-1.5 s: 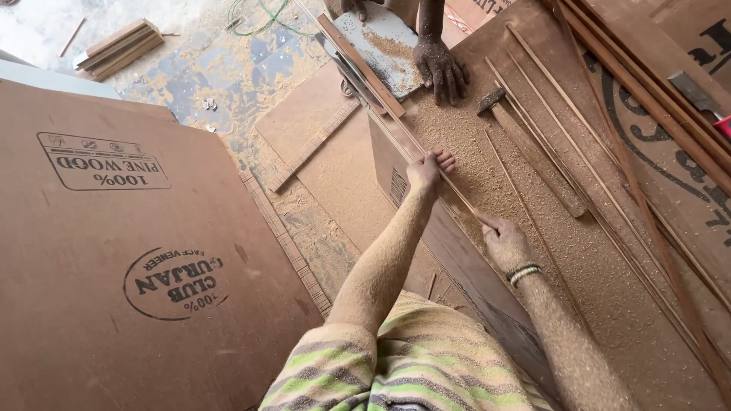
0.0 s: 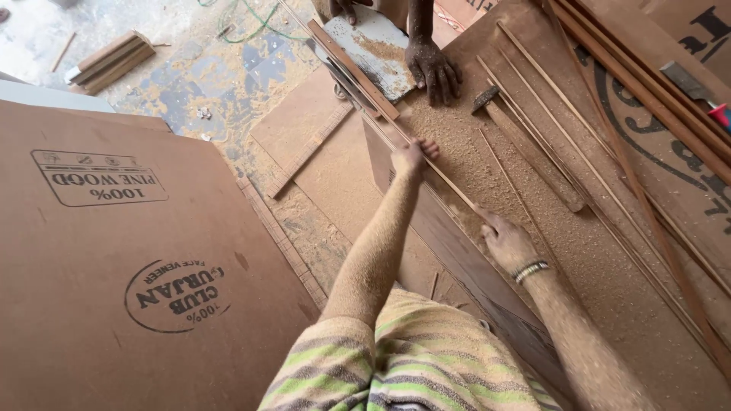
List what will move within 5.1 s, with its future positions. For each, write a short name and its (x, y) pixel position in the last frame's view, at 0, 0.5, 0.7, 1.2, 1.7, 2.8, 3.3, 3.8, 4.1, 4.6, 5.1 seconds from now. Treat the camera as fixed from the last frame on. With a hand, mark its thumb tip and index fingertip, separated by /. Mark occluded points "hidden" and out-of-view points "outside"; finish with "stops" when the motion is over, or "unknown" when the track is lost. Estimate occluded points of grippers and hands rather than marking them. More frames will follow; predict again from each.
thin light wooden strip: (418, 152) (412, 141) (405, 131) (397, 126) (394, 113) (380, 87) (590, 153) outside (628, 315) (475, 228) (456, 218)
left hand: (416, 139)/(425, 139) (404, 126)/(414, 125) (422, 145)/(432, 142) (411, 131)/(423, 135) (399, 112)/(410, 116) (415, 129)/(421, 129) (545, 209)/(554, 204) (667, 311)/(664, 305) (592, 289)/(588, 278) (461, 209)/(442, 198) (446, 195)/(442, 188)
right hand: (487, 228)/(480, 205) (481, 219)/(472, 199) (468, 201)/(460, 186) (471, 196)/(465, 200) (447, 170)/(443, 181) (451, 176)/(443, 184) (555, 273)/(548, 254) outside outside (577, 341)/(568, 337) (560, 325)/(551, 326)

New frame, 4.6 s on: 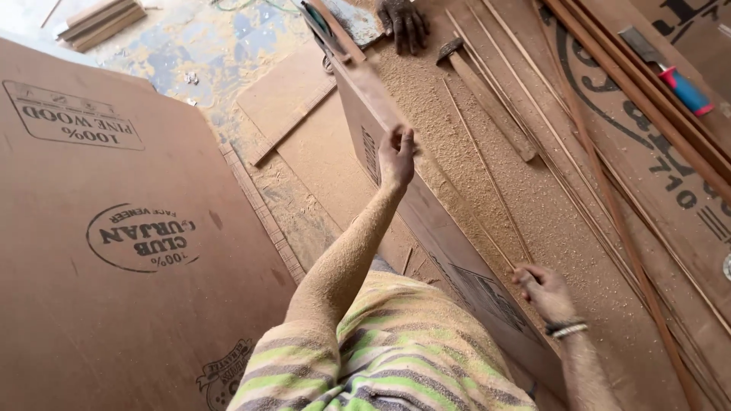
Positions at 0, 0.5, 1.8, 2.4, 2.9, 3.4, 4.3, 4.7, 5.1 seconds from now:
thin light wooden strip: (425, 158) (411, 154) (401, 129) (430, 172) (413, 148) (399, 123) (375, 96) (378, 82) (425, 180)
long reddish-brown wooden strip: (605, 194) (605, 194) (605, 194) (605, 194) (605, 194) (605, 194) (605, 194) (605, 194) (630, 265)
left hand: (410, 132)/(395, 126) (403, 130)/(402, 126) (389, 105)/(390, 115) (382, 98)/(382, 106) (363, 81)/(364, 92) (362, 76)/(360, 87) (360, 79)/(360, 89) (355, 92)/(360, 86) (403, 154)/(412, 156)
right hand: (518, 271)/(513, 271) (504, 257)/(498, 262) (466, 242)/(465, 244) (532, 311)/(525, 320) (506, 281)/(504, 287) (497, 257)/(489, 263) (460, 197)/(455, 206) (512, 211)/(513, 204) (630, 224)/(636, 220)

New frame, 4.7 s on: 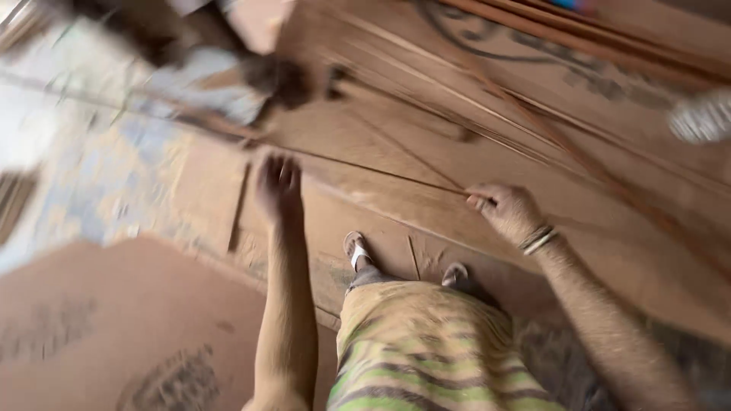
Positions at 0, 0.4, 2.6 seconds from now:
thin light wooden strip: (286, 150) (356, 210) (535, 124)
long reddish-brown wooden strip: (560, 146) (616, 193) (452, 215)
left hand: (272, 164)/(274, 155) (345, 200)/(354, 197) (432, 196)/(444, 187)
right hand: (471, 202)/(469, 193) (583, 158)/(587, 151) (651, 305)/(638, 288)

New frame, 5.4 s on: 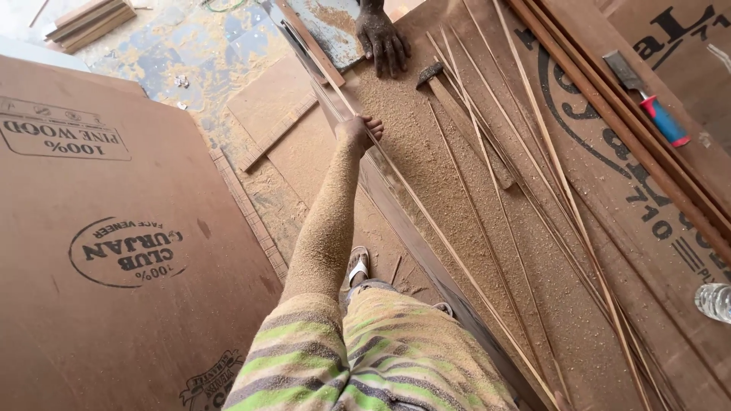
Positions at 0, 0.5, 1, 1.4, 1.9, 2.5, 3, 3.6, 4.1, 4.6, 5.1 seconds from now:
long reddish-brown wooden strip: (425, 211) (424, 211) (421, 205) (406, 183) (399, 167) (387, 151) (375, 139) (366, 124) (372, 122) (386, 139) (394, 152)
left hand: (359, 116)/(368, 120) (363, 119)/(375, 125) (356, 112)/(364, 113) (345, 99)/(355, 103) (351, 102)/(359, 107) (353, 105)/(362, 110) (354, 108)/(361, 110) (363, 114)/(372, 116) (386, 131)/(394, 133) (369, 110)/(377, 112) (356, 102)/(363, 102)

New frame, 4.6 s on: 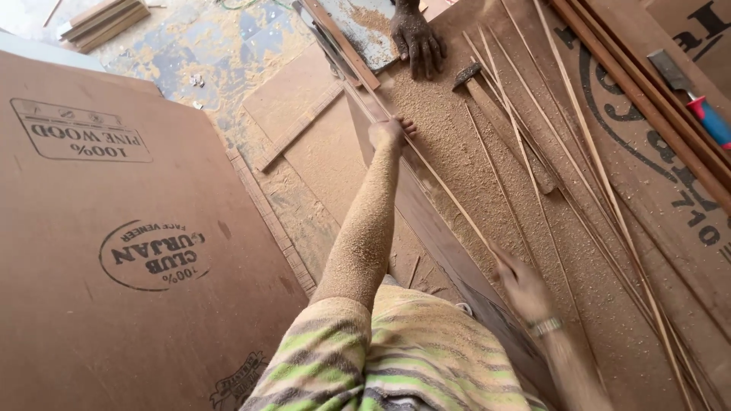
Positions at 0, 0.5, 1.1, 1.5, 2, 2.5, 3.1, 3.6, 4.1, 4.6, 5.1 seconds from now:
long reddish-brown wooden strip: (413, 148) (420, 160) (404, 141) (392, 124) (386, 117) (380, 108) (425, 115) (638, 199) outside outside outside
left hand: (395, 117)/(403, 119) (381, 107)/(388, 108) (381, 109)/(392, 113) (387, 113)/(396, 117) (390, 117)/(399, 121) (392, 113)/(397, 116) (429, 123)/(444, 113) (699, 282)/outside outside outside/(661, 403) outside
right hand: (500, 265)/(492, 242) (522, 302)/(514, 270) (502, 254)/(493, 238) (476, 216)/(468, 204) (447, 178)/(438, 166) (431, 162)/(421, 150) (486, 232)/(486, 216) (590, 348)/(575, 333) outside outside outside

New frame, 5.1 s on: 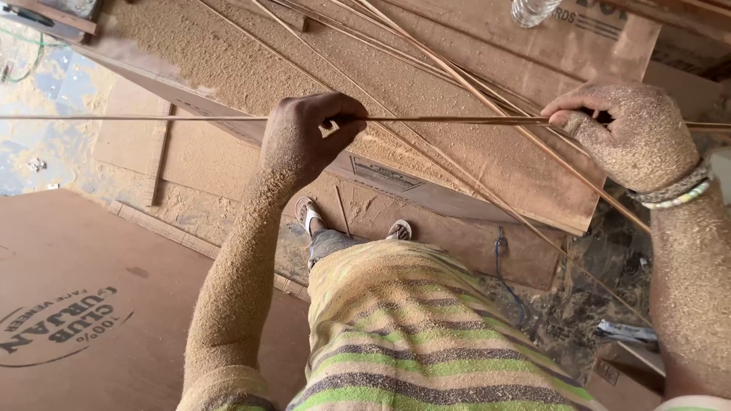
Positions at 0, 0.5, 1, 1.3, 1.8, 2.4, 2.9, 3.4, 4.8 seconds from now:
long reddish-brown wooden strip: (388, 119) (389, 133) (391, 130) (369, 113) (375, 111) (432, 133) (403, 119) (332, 155) (316, 135)
left hand: (362, 121)/(362, 116) (369, 132)/(362, 127) (372, 128)/(367, 116) (310, 89)/(311, 93) (346, 105)/(351, 95) (345, 102)/(349, 91) (321, 93)/(328, 80) (271, 124)/(281, 116) (261, 112)/(274, 109)
right hand: (551, 124)/(553, 108) (540, 148)/(540, 140) (536, 145)/(539, 144) (537, 149)/(540, 146) (526, 158)/(524, 151) (515, 172)/(518, 156) (506, 164)/(507, 156) (456, 211)/(458, 202) (465, 197)/(467, 192)

